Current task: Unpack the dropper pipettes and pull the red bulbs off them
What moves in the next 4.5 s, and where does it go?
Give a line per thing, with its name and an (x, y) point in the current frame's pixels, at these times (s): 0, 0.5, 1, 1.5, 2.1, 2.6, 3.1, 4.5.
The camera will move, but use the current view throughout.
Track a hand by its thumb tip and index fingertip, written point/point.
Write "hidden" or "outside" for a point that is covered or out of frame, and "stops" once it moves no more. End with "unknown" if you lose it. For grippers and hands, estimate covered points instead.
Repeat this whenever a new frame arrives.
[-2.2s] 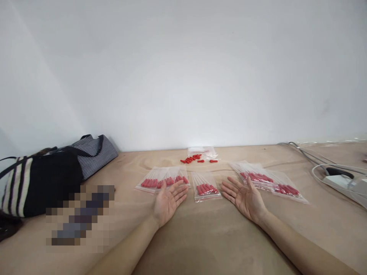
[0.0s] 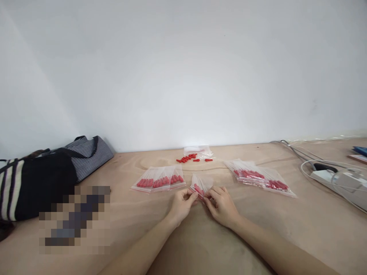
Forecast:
clear zip bag: (201, 187) (200, 186) (200, 186) (201, 187) (201, 194) (198, 213) (190, 208) (193, 207)
left hand: (202, 193)/(199, 198) (202, 193)/(197, 202) (202, 195)/(199, 200) (201, 200)/(197, 207) (201, 215)/(205, 192) (196, 229)/(202, 205) (188, 220)/(192, 198) (188, 219)/(194, 202)
right hand: (207, 198)/(204, 200) (201, 201)/(197, 204) (202, 197)/(200, 201) (205, 194)/(204, 201) (218, 199)/(217, 201) (213, 210)/(213, 209) (205, 219)/(198, 205) (208, 214)/(210, 208)

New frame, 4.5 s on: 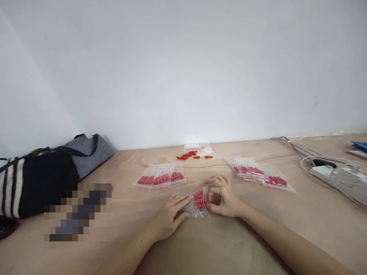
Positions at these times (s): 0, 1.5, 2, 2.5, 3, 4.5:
pair of red-bulb pipettes: (196, 204) (216, 201) (214, 198) (222, 179) (221, 177) (219, 181)
single red-bulb pipette: hidden (203, 200) (206, 198) (209, 188) (212, 177) (212, 177)
left hand: (188, 215)/(194, 198) (182, 212)/(189, 198) (181, 212)/(187, 197) (178, 208)/(183, 195) stops
right hand: (208, 210)/(210, 204) (219, 205)/(221, 203) (212, 203)/(210, 201) (224, 181)/(223, 182) (224, 175)/(223, 178) (214, 187)/(215, 186)

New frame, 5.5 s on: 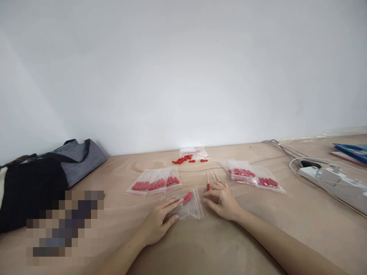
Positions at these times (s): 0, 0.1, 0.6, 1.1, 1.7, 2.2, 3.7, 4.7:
pair of red-bulb pipettes: (183, 201) (183, 201) (183, 201) (186, 207) (188, 205) (188, 206) (203, 207) (222, 181)
right hand: (206, 201)/(203, 199) (203, 204)/(200, 202) (200, 205)/(202, 203) (197, 209)/(194, 204) (197, 211)/(196, 201) (197, 213)/(196, 201) (205, 217)/(203, 208) (220, 182)/(224, 183)

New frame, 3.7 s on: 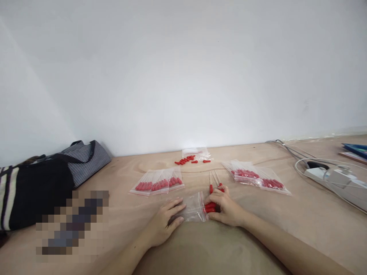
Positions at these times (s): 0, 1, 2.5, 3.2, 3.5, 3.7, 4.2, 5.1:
clear zip bag: (190, 209) (189, 205) (125, 192) stops
clear zip bag: (160, 182) (160, 182) (159, 181) (181, 202) (183, 204) (184, 203) (185, 205) (187, 205)
pair of red-bulb pipettes: (205, 208) (225, 182) stops
left hand: (181, 219)/(187, 206) (179, 217)/(184, 204) (160, 195)/(163, 186) (192, 205)/(192, 217) (198, 205)/(195, 212) (200, 205)/(197, 210) (194, 211)/(204, 209) (202, 211)/(201, 213)
right hand: (207, 218)/(205, 208) (223, 182)/(227, 184) (217, 194)/(214, 192) (213, 204)/(210, 204) (211, 206)/(202, 201) (207, 206)/(202, 206) (206, 204)/(205, 209) (207, 209)/(206, 215)

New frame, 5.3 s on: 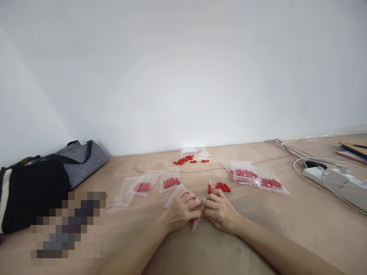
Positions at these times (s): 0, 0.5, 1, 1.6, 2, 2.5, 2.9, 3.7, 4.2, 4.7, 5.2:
bunch of red-bulb pipettes: hidden hidden (191, 215) (189, 214) (190, 213) (202, 210) (202, 212) (231, 185) (216, 182) stops
left hand: (201, 211)/(199, 214) (194, 205)/(198, 207) (179, 216)/(185, 200) (180, 215)/(183, 206) (180, 216)/(183, 207) (178, 216)/(183, 206) (177, 215)/(182, 207) (175, 214)/(179, 206) stops
right hand: (205, 211)/(204, 217) (206, 213)/(206, 219) (206, 211)/(207, 215) (198, 223)/(196, 210) (198, 223)/(198, 213) (209, 218)/(204, 208) (212, 218)/(205, 211) (233, 188)/(233, 188) (215, 184)/(215, 186) (216, 183)/(215, 184) (212, 189)/(216, 187)

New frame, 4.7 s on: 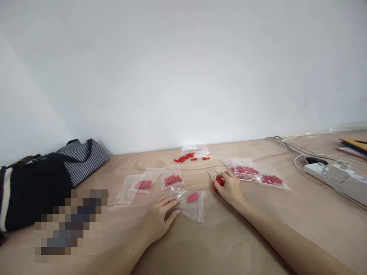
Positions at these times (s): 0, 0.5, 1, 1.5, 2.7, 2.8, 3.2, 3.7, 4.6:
clear zip bag: (190, 205) (189, 205) (191, 209) (190, 208) (192, 209) stops
pair of red-bulb pipettes: (188, 198) (188, 198) (188, 198) (191, 202) (194, 210) (195, 211) (198, 212) (217, 213) (240, 196)
right hand: (217, 180)/(216, 181) (213, 185)/(217, 184) (209, 207)/(207, 207) (205, 207)/(202, 208) (201, 218)/(201, 211) (202, 216)/(204, 211) (203, 219)/(205, 214) (223, 219)/(222, 212) (237, 200)/(242, 204)

